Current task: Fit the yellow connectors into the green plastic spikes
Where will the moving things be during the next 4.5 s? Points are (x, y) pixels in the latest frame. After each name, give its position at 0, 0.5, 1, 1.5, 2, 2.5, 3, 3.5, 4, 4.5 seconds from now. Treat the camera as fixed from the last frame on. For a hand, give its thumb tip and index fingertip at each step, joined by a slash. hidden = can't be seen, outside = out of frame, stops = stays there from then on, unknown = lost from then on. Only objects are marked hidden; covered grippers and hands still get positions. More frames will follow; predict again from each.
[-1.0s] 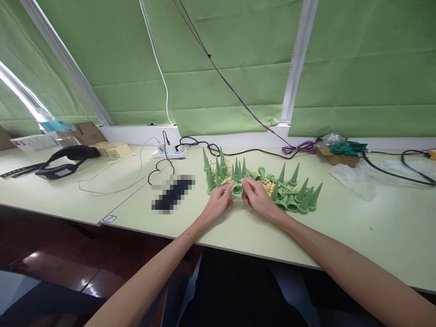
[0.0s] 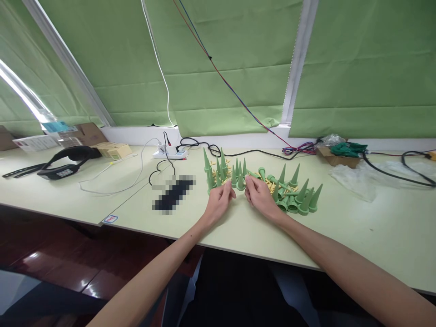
green plastic spike: (240, 183) (240, 190) (242, 192) (239, 187) (236, 188) (238, 187) (239, 187) (238, 187) (237, 190) (234, 196)
left hand: (230, 182)/(235, 198) (237, 186)/(237, 202) (242, 193)/(239, 182) (241, 192)/(241, 181) (229, 182)/(236, 204) (239, 190)/(240, 196) (241, 193)/(243, 191) (238, 188)/(235, 196) (238, 188)/(234, 200) (233, 185)/(232, 202)
right hand: (245, 178)/(249, 192) (242, 181)/(247, 194) (244, 179)/(247, 197) (244, 178)/(248, 198) (242, 180)/(246, 196) (241, 182)/(250, 196) (242, 180)/(250, 198) (241, 180)/(249, 198) (240, 186)/(249, 198) (237, 192)/(247, 202)

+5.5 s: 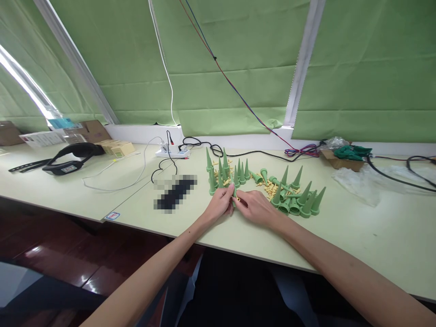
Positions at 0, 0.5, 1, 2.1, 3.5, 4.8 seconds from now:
left hand: (235, 184)/(233, 206) (236, 184)/(233, 207) (235, 183)/(236, 203) (239, 186)/(235, 197) (239, 188)/(235, 192) (234, 184)/(232, 189)
right hand: (236, 200)/(241, 207) (236, 200)/(242, 207) (234, 199)/(242, 205) (235, 200)/(243, 207) (253, 185)/(250, 181) (263, 193)/(254, 187)

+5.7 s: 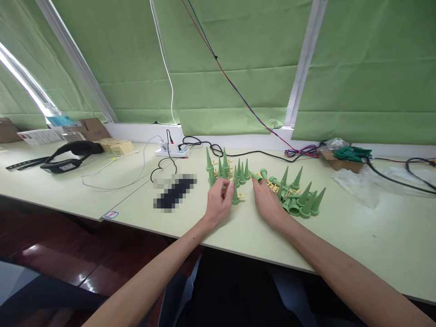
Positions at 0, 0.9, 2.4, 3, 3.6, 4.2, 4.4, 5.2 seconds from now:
green plastic spike: (235, 195) (235, 195) (235, 196) (236, 196) (236, 195) (236, 190) (230, 188) (227, 187)
yellow connector: hidden hidden (237, 187) (238, 188) (244, 183) (246, 181) (246, 182) (239, 187)
left hand: (233, 184)/(231, 191) (232, 185)/(231, 191) (233, 188)/(233, 193) (233, 186)/(232, 193) (235, 185)/(232, 185) (241, 190)/(233, 198) (235, 186)/(232, 192) (232, 183)/(231, 188)
right hand: (267, 194)/(254, 186) (252, 192)/(246, 192) (240, 189)/(236, 190) (240, 189)/(237, 190) (244, 184)/(242, 184) (247, 181)/(245, 183) (246, 183)/(244, 183) (242, 187)/(240, 190)

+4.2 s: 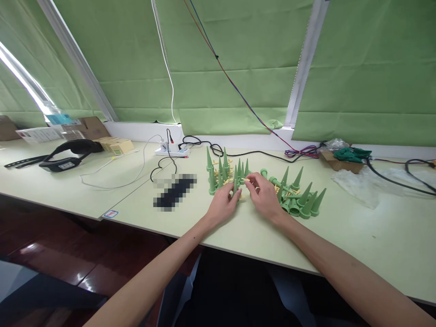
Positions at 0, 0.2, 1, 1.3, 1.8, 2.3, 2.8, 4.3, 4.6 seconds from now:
green plastic spike: (236, 190) (230, 188) stops
yellow connector: (247, 181) (247, 182) (239, 187) stops
left hand: (241, 190)/(233, 198) (235, 186)/(232, 192) (232, 183)/(231, 187) (234, 185)/(233, 188) (236, 185)/(232, 193) (238, 188)/(235, 193) (235, 185)/(233, 191) (238, 187)/(234, 194) (235, 185)/(233, 191)
right hand: (248, 181)/(246, 183) (246, 182)/(245, 183) (242, 187)/(240, 190) (240, 189)/(238, 190) (240, 189)/(240, 194) (241, 186)/(247, 201) (241, 187)/(241, 193) (241, 185)/(248, 201) (239, 190)/(240, 195)

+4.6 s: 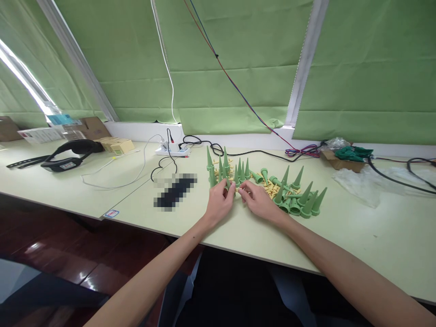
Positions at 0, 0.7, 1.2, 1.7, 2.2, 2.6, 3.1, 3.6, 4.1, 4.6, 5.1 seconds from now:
green plastic spike: (229, 186) (228, 186) (231, 187) (228, 186) (233, 189) (234, 190) (234, 190) (236, 193) (236, 193) (229, 187) (223, 184)
yellow connector: (238, 189) (237, 189) (240, 189) (238, 188) (240, 189) (242, 189) (241, 190) (243, 191) (242, 191) (235, 189) (229, 186)
left hand: (235, 185)/(233, 191) (234, 184)/(233, 189) (238, 187)/(235, 193) (235, 185)/(233, 190) (240, 195)/(238, 191) (241, 194)/(240, 192) (241, 193)/(240, 192) (242, 195)/(241, 194) (242, 195)/(241, 195) (234, 191)/(232, 189) (226, 187)/(225, 181)
right hand: (240, 189)/(241, 194) (239, 189)/(239, 191) (241, 187)/(248, 201) (240, 190)/(240, 193) (243, 187)/(248, 197) (243, 185)/(248, 197) (243, 188)/(244, 195) (243, 186)/(251, 199) stops

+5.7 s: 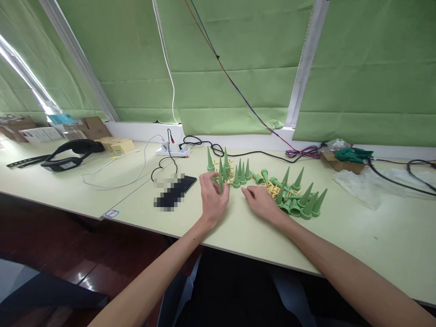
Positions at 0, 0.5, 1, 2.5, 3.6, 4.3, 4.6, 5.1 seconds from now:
green plastic spike: (236, 178) (236, 178) (236, 177) (239, 190) stops
left hand: (225, 184)/(219, 176) (242, 204)/(245, 206) (241, 205)/(243, 209) (241, 195)/(240, 185) (242, 196)/(242, 188) (242, 196)/(242, 189) (243, 197)/(242, 189) (243, 196)/(241, 195)
right hand: (242, 188)/(249, 202) (248, 187)/(243, 188) (246, 193)/(233, 177) (260, 191)/(254, 187) (262, 196)/(260, 188) (261, 197)/(261, 187) (264, 200)/(263, 192) (255, 195)/(263, 187)

